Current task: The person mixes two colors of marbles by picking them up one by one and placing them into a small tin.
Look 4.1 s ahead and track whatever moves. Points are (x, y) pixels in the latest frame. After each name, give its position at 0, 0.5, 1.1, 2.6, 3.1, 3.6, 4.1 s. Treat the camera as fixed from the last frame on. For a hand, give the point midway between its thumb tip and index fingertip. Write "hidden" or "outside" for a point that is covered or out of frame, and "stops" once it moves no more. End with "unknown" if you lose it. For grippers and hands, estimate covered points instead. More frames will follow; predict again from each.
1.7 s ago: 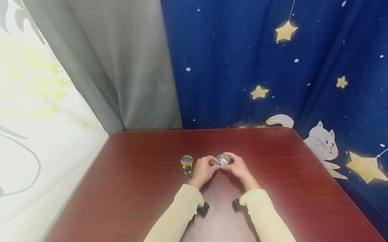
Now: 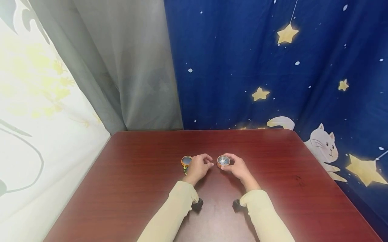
left hand: (209, 162) (201, 161) (193, 163) (179, 169) (180, 171) stops

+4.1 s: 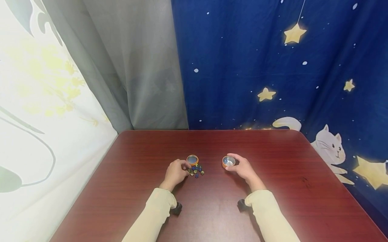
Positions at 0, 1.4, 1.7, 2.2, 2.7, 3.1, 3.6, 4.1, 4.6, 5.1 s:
yellow glass marble: (192, 173) (191, 173) (192, 171) (194, 169) (199, 165) (203, 163) (207, 162) (214, 162) (216, 162) (218, 161)
left hand: (186, 171) (186, 172) (187, 171) (189, 168) (195, 165) (199, 164) (203, 163) (210, 163) (213, 162) (215, 162)

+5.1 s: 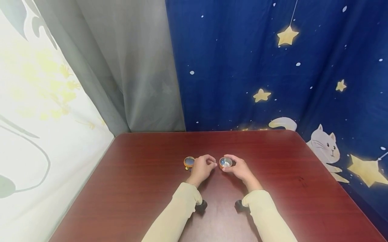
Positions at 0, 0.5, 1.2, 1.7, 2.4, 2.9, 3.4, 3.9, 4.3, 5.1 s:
left hand: (213, 163) (215, 164) (217, 164) (219, 165) (214, 166) (210, 166) (199, 161) (188, 161) (180, 162) (180, 169)

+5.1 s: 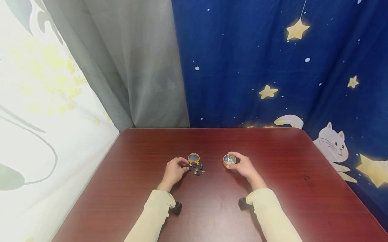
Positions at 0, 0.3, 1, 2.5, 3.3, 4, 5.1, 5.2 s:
dark blue glass marble: (191, 168) (191, 168) (192, 169) (193, 165) (198, 162) (204, 161) (215, 160) (216, 160)
left hand: (185, 167) (185, 168) (188, 169) (188, 165) (195, 162) (201, 162) (212, 161) (213, 161)

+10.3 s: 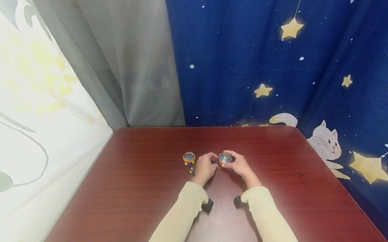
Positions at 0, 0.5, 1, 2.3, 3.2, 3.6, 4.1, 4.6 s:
yellow-green glass marble: hidden hidden (206, 154) (214, 136) (214, 136) (214, 136) (214, 136) hidden
left hand: (214, 161) (213, 163) (214, 163) (217, 157) (218, 159) (216, 158) (211, 157) (197, 160)

